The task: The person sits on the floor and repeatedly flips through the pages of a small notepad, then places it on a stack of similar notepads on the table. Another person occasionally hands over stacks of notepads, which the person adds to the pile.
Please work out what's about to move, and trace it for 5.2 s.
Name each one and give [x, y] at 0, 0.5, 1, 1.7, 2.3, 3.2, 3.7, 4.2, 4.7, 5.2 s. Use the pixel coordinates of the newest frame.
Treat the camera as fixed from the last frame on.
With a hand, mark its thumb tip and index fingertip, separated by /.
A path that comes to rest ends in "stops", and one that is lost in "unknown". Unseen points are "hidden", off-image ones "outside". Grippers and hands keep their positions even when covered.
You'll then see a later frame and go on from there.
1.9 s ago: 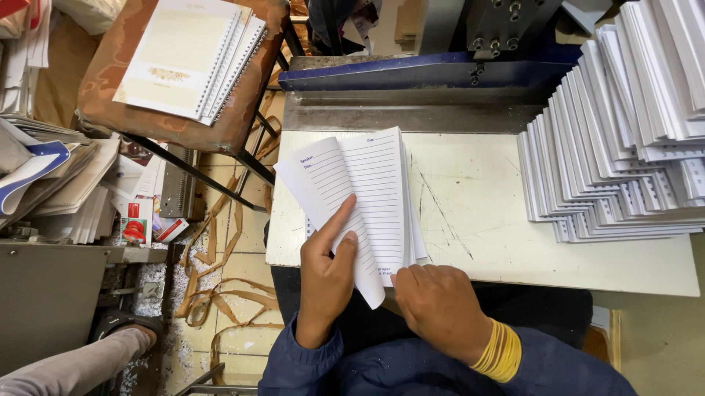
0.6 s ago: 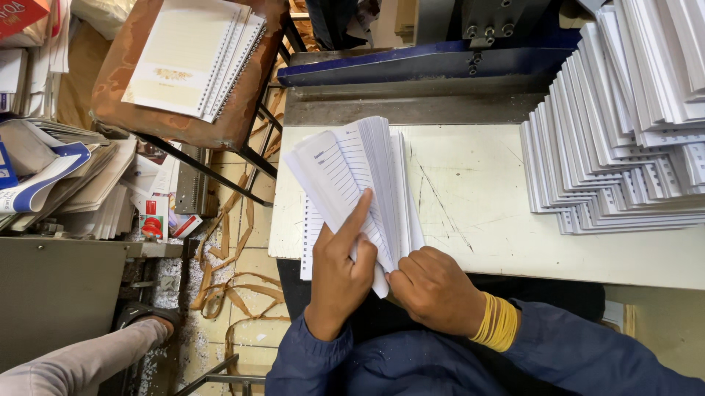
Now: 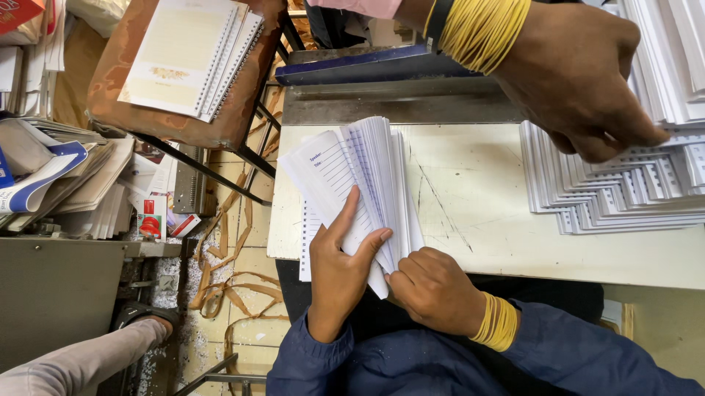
left hand: [388, 232]/[355, 186] [375, 229]/[356, 184] [390, 232]/[350, 185] [383, 227]/[360, 185] [387, 228]/[354, 186] [382, 227]/[353, 182] [368, 218]/[356, 173] [392, 217]/[346, 172] [391, 217]/[347, 172] [367, 221]/[304, 176]
right hand: [388, 276]/[412, 292] [394, 272]/[412, 292] [389, 275]/[413, 292] [397, 271]/[413, 291] [389, 275]/[413, 290] [393, 273]/[412, 290] [398, 273]/[413, 291] [393, 275]/[411, 290] [390, 274]/[412, 289] [390, 240]/[398, 232]

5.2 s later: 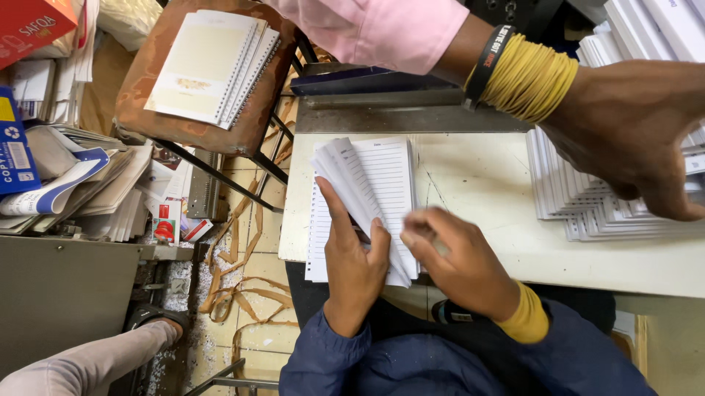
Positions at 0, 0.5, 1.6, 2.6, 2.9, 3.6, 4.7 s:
bundle of lined punched notepad pages: [358, 204] [366, 236] [543, 266] [535, 250] [536, 252] [532, 256] [540, 266]
left hand: [377, 224]/[318, 179] [328, 241]/[320, 209] [490, 263]/[498, 244] [465, 259]/[468, 238] [462, 262]/[467, 246] [462, 273]/[464, 255] [471, 276]/[479, 272]
right hand: [400, 242]/[407, 235] [438, 249]/[426, 229] [557, 271]/[569, 244] [536, 267]/[539, 250] [537, 268]/[538, 251] [542, 274]/[541, 284] [559, 281]/[546, 277]

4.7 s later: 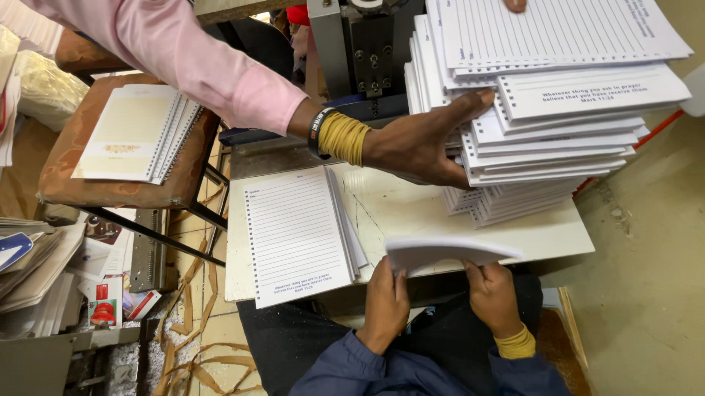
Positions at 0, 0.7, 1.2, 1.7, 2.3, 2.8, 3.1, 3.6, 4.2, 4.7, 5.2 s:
bundle of lined punched notepad pages: [452, 253] [461, 190] [407, 212] [411, 225] [406, 233] [408, 241] [412, 243] [398, 247] [585, 57] [572, 85] [530, 95]
bundle of lined punched notepad pages: hidden [558, 93] [558, 93] [558, 93] [540, 82] [534, 78] [492, 81] [98, 8] [98, 8] [98, 8] hidden
left hand: [400, 276]/[406, 270] [437, 249]/[438, 222] [396, 257]/[387, 231] [396, 270]/[391, 246] [388, 275]/[386, 250] [389, 280]/[389, 255] [392, 282]/[391, 256] [383, 279]/[377, 252] [392, 251]/[405, 242] [375, 270]/[389, 267] [286, 243]/[294, 236]
right hand: [468, 262]/[460, 262] [528, 258]/[530, 234] [526, 211]/[526, 198] [520, 157]/[548, 145] [538, 152]/[545, 142] [571, 117]/[563, 110] [528, 131]/[523, 121] [533, 232]/[541, 189] [607, 108]/[599, 122] [599, 118]/[603, 133] [417, 257]/[417, 273]

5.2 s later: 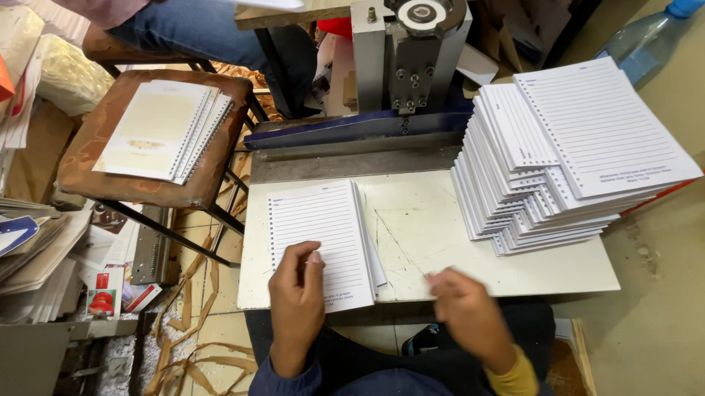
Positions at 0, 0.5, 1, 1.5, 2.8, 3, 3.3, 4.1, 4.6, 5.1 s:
bundle of lined punched notepad pages: [319, 244] [319, 244] [323, 237] [325, 238] [311, 235] stops
left hand: [313, 257]/[320, 249] [331, 252]/[336, 250] [348, 261]/[312, 244] [349, 261]/[315, 250] [354, 264]/[330, 261] [351, 265]/[326, 250] [351, 264]/[320, 233] [353, 267]/[313, 229] [327, 268]/[309, 227] [353, 269]/[318, 233]
right hand: [441, 281]/[440, 297] [358, 300]/[376, 314] [367, 309]/[372, 319] [359, 309]/[375, 318] [361, 309]/[376, 317] [362, 308]/[378, 318] [363, 310]/[376, 317] [358, 308]/[376, 317] [361, 307]/[378, 317] [366, 310]/[376, 317]

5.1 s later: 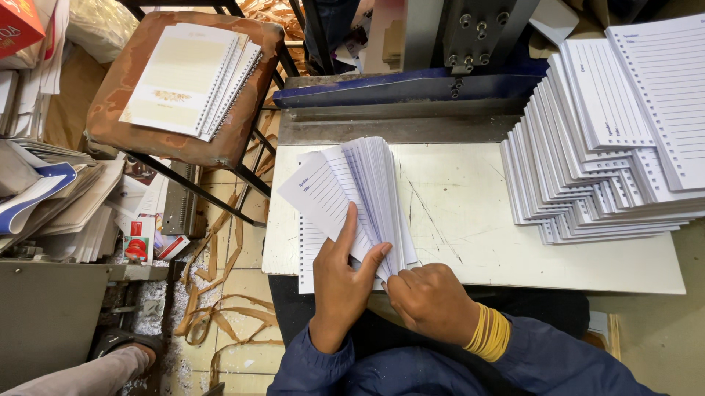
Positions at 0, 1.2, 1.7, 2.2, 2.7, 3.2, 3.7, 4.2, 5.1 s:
left hand: [385, 247]/[349, 205] [384, 244]/[349, 204] [370, 241]/[339, 202] [391, 242]/[348, 200] [388, 241]/[348, 200] [372, 245]/[336, 197] [394, 249]/[348, 203] [389, 249]/[347, 204] [399, 245]/[353, 203]

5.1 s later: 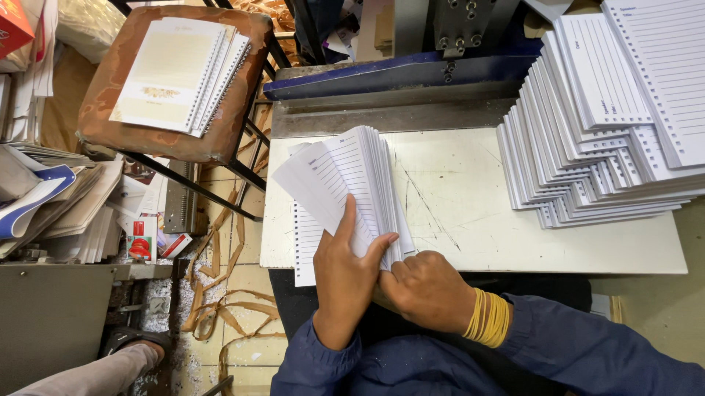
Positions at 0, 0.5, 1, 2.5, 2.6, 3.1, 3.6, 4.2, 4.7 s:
bundle of lined punched notepad pages: [333, 192] [329, 195] [329, 194] [322, 194] [323, 194] [323, 195] [335, 205] [463, 216] [521, 250]
left hand: [394, 236]/[347, 195] [385, 236]/[344, 196] [389, 236]/[345, 197] [384, 237]/[330, 196] [383, 237]/[330, 196] [382, 236]/[332, 197] [365, 234]/[311, 196] [382, 234]/[390, 217] [447, 251]/[465, 238]
right hand: [396, 277]/[406, 290] [396, 278]/[406, 290] [392, 277]/[403, 293] [386, 277]/[404, 293] [385, 276]/[404, 293] [388, 275]/[406, 292] [378, 229]/[384, 226] [495, 217]/[473, 200] [528, 242]/[517, 234]

